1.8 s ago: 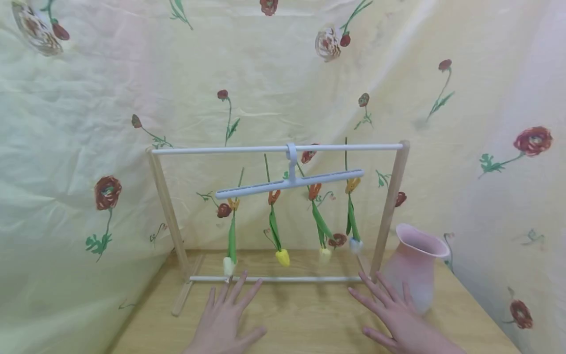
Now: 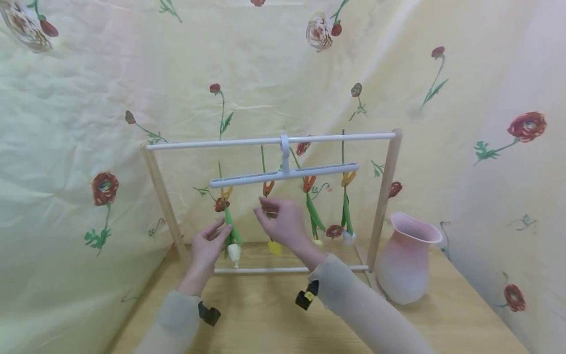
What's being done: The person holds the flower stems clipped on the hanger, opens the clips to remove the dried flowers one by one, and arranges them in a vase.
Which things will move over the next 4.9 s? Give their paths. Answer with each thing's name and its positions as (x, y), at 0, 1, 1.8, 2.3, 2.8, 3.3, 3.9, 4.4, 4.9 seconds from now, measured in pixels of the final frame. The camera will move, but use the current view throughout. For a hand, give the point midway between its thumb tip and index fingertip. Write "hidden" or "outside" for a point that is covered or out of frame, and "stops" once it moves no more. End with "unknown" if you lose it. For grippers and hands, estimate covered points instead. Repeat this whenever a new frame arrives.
white tulip: (231, 226) (236, 230) (235, 237) (227, 267) (222, 294) (246, 316) (261, 317) (267, 322) (276, 321)
left hand: (236, 223) (244, 226) (243, 234) (236, 267) (229, 301) (250, 320) (265, 318) (271, 323) (277, 323)
right hand: (265, 205) (235, 194) (233, 195) (232, 195) (234, 197) (237, 200) (237, 208) (276, 300) (303, 324)

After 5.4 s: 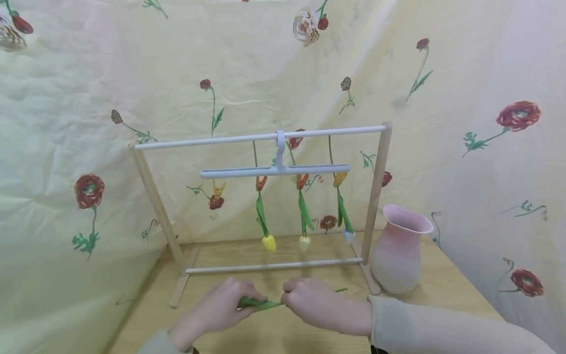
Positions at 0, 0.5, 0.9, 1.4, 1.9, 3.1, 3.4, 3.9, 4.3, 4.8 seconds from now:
white tulip: (267, 305) (270, 276) (288, 230) (328, 161) (380, 128) (380, 171) (379, 175) (377, 176) (374, 202) (374, 202)
bright yellow tulip: (262, 213) (262, 213) (262, 213) (262, 213) (262, 213) (229, 196) (233, 194) (233, 194) (227, 194) (225, 196)
left hand: (271, 308) (254, 251) (238, 226) (247, 218) (257, 214) (268, 214) stops
right hand: (296, 305) (302, 281) (326, 244) (374, 193) (418, 161) (407, 200) (406, 207) (404, 209) (422, 200) (400, 181)

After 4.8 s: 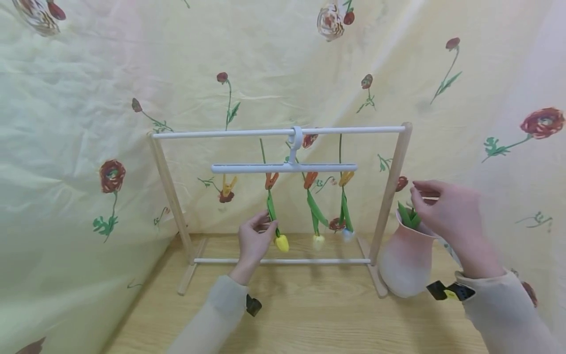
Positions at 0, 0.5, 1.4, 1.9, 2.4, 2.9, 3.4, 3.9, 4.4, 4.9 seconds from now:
bright yellow tulip: (272, 210) (273, 212) (274, 213) (276, 214) (274, 214) (271, 215) (263, 229) (249, 254) (232, 270) (246, 288)
left hand: (284, 217) (285, 219) (287, 219) (287, 219) (286, 219) (284, 222) (274, 237) (255, 266) (236, 280) (244, 296)
right hand: (424, 187) (372, 182) (300, 187) (284, 187) (281, 180) stops

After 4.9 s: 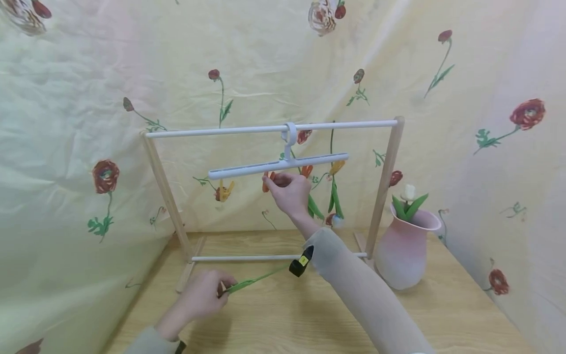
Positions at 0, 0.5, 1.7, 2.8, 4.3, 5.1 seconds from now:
bright yellow tulip: (243, 284) (258, 285) (268, 285) (271, 283) (278, 284) (293, 253)
left hand: (242, 292) (257, 289) (267, 289) (269, 286) (275, 287) (273, 265)
right hand: (276, 179) (278, 180) (286, 189) (299, 263) (311, 283) (332, 253)

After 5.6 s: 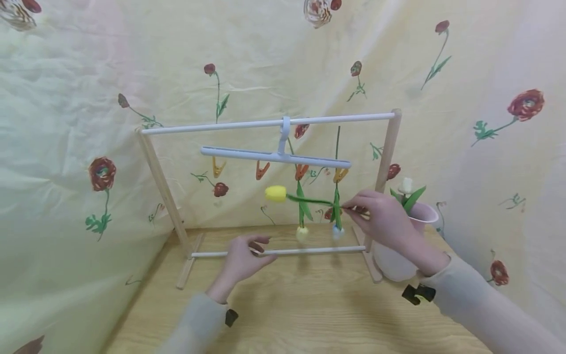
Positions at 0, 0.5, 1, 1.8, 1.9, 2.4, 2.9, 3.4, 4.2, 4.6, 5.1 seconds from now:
bright yellow tulip: (314, 202) (365, 150) (419, 133) (421, 159) (421, 161) (414, 170) (395, 193) stops
left hand: (284, 247) (298, 233) (309, 221) (317, 212) (317, 212) (316, 214) (316, 216) (315, 217) (318, 216) stops
right hand: (356, 211) (393, 172) (427, 156) (425, 184) (425, 187) (422, 197) (422, 197) (395, 187) (324, 187) (316, 180) (313, 175)

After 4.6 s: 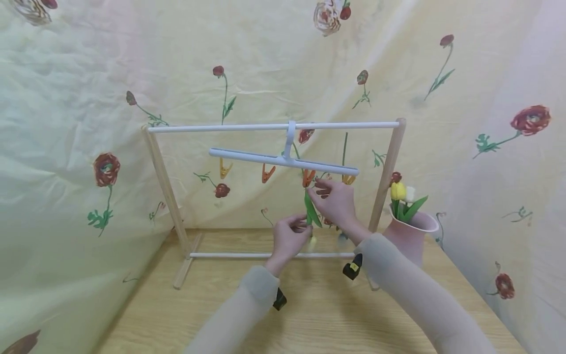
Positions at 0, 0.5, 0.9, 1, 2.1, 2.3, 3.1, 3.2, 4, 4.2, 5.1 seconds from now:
pale cream-yellow tulip: (311, 209) (312, 210) (312, 211) (313, 211) (299, 230) (296, 238) (294, 267) (294, 269) stops
left hand: (320, 222) (321, 223) (321, 223) (322, 223) (306, 246) (302, 253) (288, 274) stops
right hand: (319, 185) (316, 180) (316, 178) (316, 178) (315, 178) (314, 179) (312, 180) (312, 180) (315, 182) (316, 182) (299, 236)

